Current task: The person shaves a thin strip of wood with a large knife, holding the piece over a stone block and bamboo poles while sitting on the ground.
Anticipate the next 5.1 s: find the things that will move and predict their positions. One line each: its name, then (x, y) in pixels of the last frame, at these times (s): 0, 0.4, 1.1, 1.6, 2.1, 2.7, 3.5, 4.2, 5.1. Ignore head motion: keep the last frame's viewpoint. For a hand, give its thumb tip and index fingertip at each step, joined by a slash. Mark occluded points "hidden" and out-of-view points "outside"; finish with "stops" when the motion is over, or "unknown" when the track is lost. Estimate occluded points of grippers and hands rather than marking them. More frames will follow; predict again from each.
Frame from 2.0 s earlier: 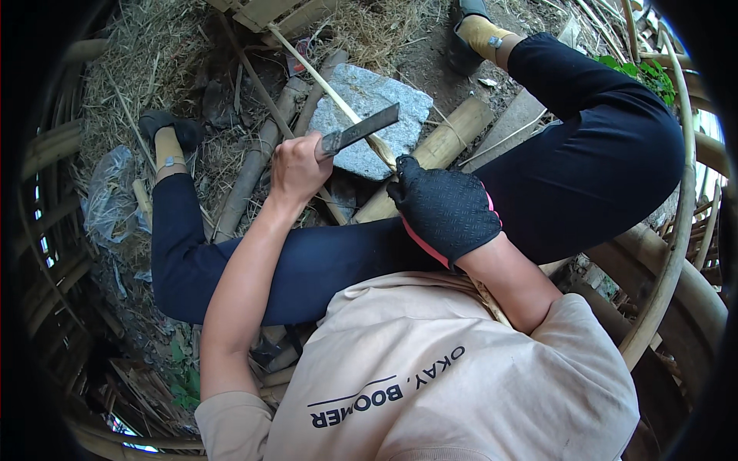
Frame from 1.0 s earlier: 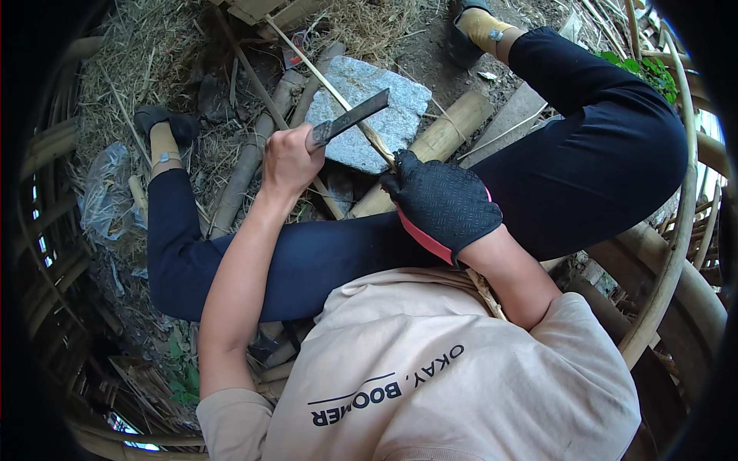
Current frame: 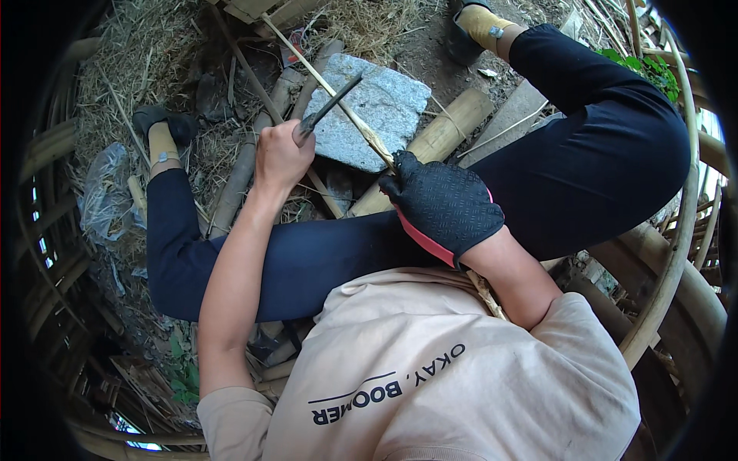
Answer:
large knife with square-tipped blade: (327, 106) (349, 130) (343, 117) (336, 116) (308, 94) (295, 92) (294, 83) (298, 70) (307, 67)
left hand: (308, 132)/(297, 140) (314, 143)/(301, 148) (314, 136)/(305, 140) (307, 138)/(295, 143) (290, 122)/(282, 128) (280, 119)/(272, 127) (276, 113)/(269, 118) (283, 95)/(276, 99) (289, 93)/(279, 97)
right hand: (388, 191)/(403, 176) (390, 188)/(406, 176) (392, 187)/(408, 175) (394, 188)/(408, 174) (395, 189)/(407, 164) (399, 187)/(401, 149) (403, 189)/(405, 150) (398, 191)/(406, 158) (394, 194)/(410, 183)

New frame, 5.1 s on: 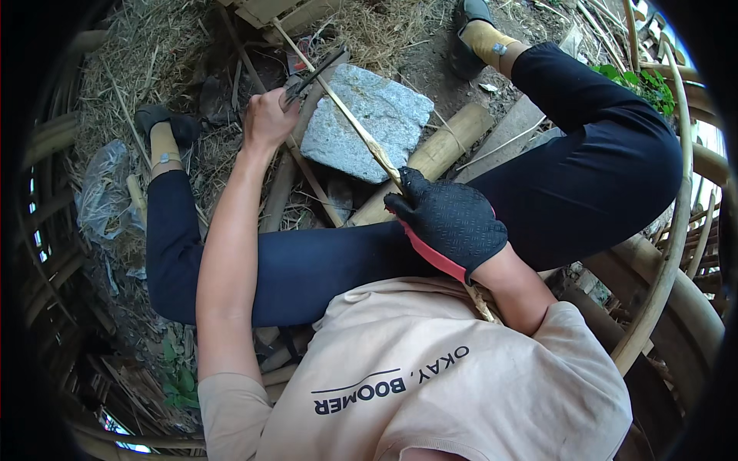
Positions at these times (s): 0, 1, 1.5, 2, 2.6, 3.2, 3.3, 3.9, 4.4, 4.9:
large knife with square-tipped blade: (311, 76) (276, 77) (264, 66) (273, 57) (316, 85) (316, 87) (325, 92) (299, 81) (300, 77) (318, 87)
left hand: (293, 101)/(283, 104) (276, 96)/(269, 100) (266, 96)/(262, 101) (272, 89)/(268, 94) (296, 110)/(284, 115) (286, 110)/(277, 113) (291, 111)/(281, 113) (278, 105)/(271, 108) (283, 104)/(275, 106) (287, 107)/(278, 106)
right hand: (396, 206)/(411, 194) (392, 209)/(405, 193) (391, 211)/(406, 194) (394, 208)/(409, 194) (396, 206)/(413, 195) (395, 203)/(410, 182) (395, 203)/(411, 181) (391, 209)/(406, 166) (396, 208)/(406, 169) (398, 209)/(407, 176)

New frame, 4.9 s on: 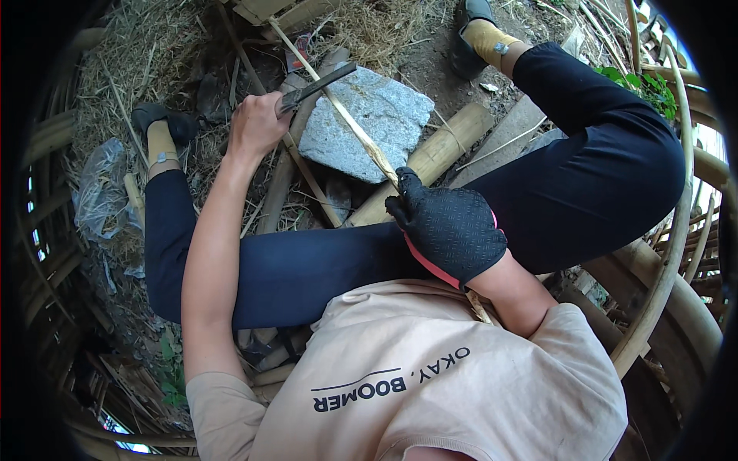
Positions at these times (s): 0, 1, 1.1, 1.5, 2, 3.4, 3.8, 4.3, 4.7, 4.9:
large knife with square-tipped blade: (315, 86) (322, 90) (293, 72) (289, 71) (288, 60) (274, 57) (311, 68) (270, 50) (289, 58) (265, 59)
long thin pale wood strip: (375, 152) (374, 154) (371, 155) (369, 154) (369, 154) (379, 163) (382, 156) (398, 182) stops
left hand: (283, 106)/(274, 106) (288, 99)/(275, 101) (281, 97)/(270, 99) (279, 93)/(268, 96) (264, 91)/(256, 91) (257, 79)/(248, 79) (283, 79)/(274, 77) (248, 79)/(239, 79) (261, 72)/(252, 75) (258, 83)/(251, 87)
right hand: (396, 212)/(405, 178) (394, 212)/(407, 190) (391, 211)/(404, 189) (390, 214)/(402, 185) (392, 213)/(404, 184) (396, 215)/(410, 201) (394, 202)/(412, 192) (408, 234)/(424, 219) (409, 234)/(432, 227) (407, 235)/(430, 229)

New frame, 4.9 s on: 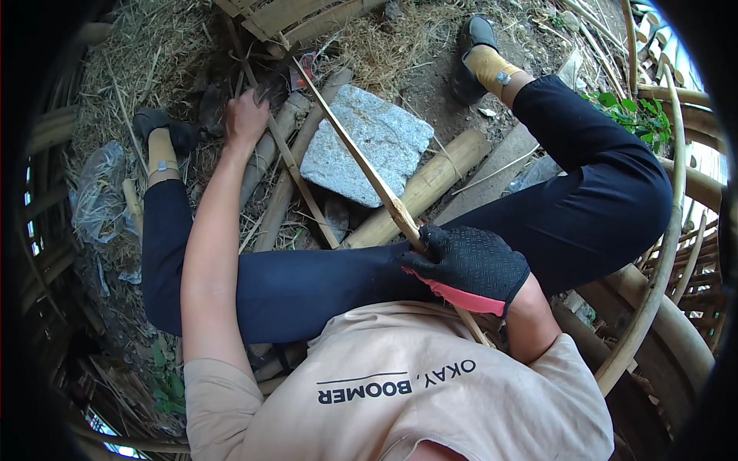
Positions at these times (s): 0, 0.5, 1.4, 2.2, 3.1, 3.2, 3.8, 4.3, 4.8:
large knife with square-tipped blade: (274, 73) (289, 77) (266, 70) (293, 66) (345, 165) (345, 164) (343, 163) (328, 129) (335, 140)
long thin pale wood strip: (399, 212) (409, 224) (404, 225) (405, 220) (384, 190) stops
left hand: (266, 96)/(258, 100) (279, 91)/(270, 92) (270, 94)/(265, 101) (287, 94)/(276, 106) (319, 186)/(299, 194) (317, 185)/(297, 193) (314, 181)/(305, 183) (306, 147)/(296, 151) (309, 152)/(302, 155)
right hand: (408, 261)/(429, 255) (421, 278)/(438, 270) (419, 281)/(436, 270) (416, 274)/(433, 265) (393, 239)/(405, 202) (394, 234)/(405, 205) (392, 234)/(402, 195) (389, 238)/(400, 186) (400, 241)/(403, 191)

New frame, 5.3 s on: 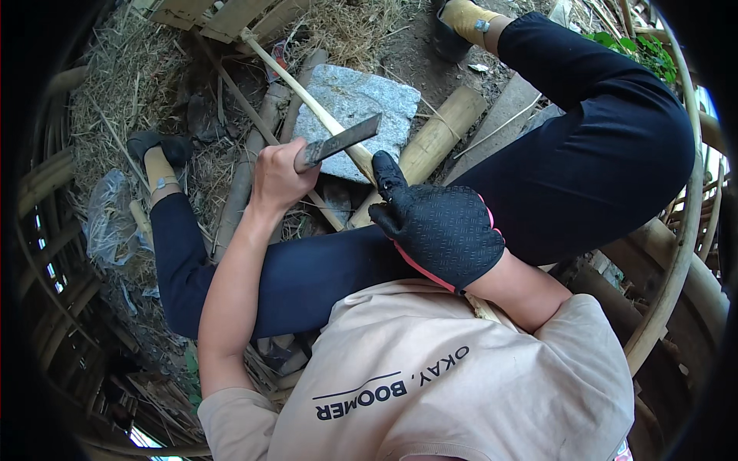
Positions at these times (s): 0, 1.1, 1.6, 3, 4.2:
large knife with square-tipped blade: (338, 143) (345, 153) (332, 140) (288, 111) (317, 120)
left hand: (313, 152)/(300, 158) (317, 154)/(306, 157) (304, 138)/(300, 140) (284, 134)/(274, 146) (299, 146)/(290, 152)
right hand: (388, 216)/(386, 162) (399, 222)/(396, 165) (406, 218)/(398, 161) (401, 224)/(395, 171) (399, 224)/(396, 169)

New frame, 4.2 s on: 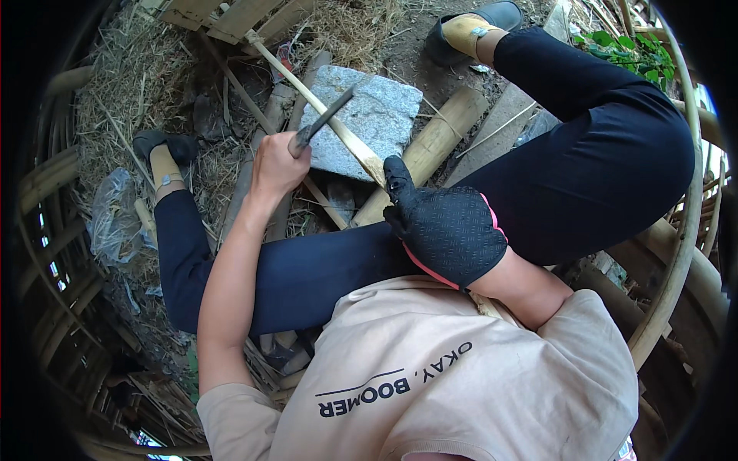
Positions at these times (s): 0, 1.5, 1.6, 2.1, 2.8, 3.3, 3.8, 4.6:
large knife with square-tipped blade: (322, 120) (328, 123) (348, 133) (343, 139) (350, 150) (288, 111) (341, 139) (338, 133)
left hand: (304, 145)/(295, 152) (302, 148)/(293, 155) (319, 158)/(309, 163) (318, 165)/(304, 174) (321, 164)/(310, 169) (280, 141)/(275, 147) (321, 157)/(309, 165) (319, 150)/(309, 156)
right hand: (401, 220)/(399, 167) (402, 219)/(400, 165) (404, 218)/(400, 166) (396, 217)/(399, 163) (398, 212)/(402, 166) (393, 204)/(397, 164) stops

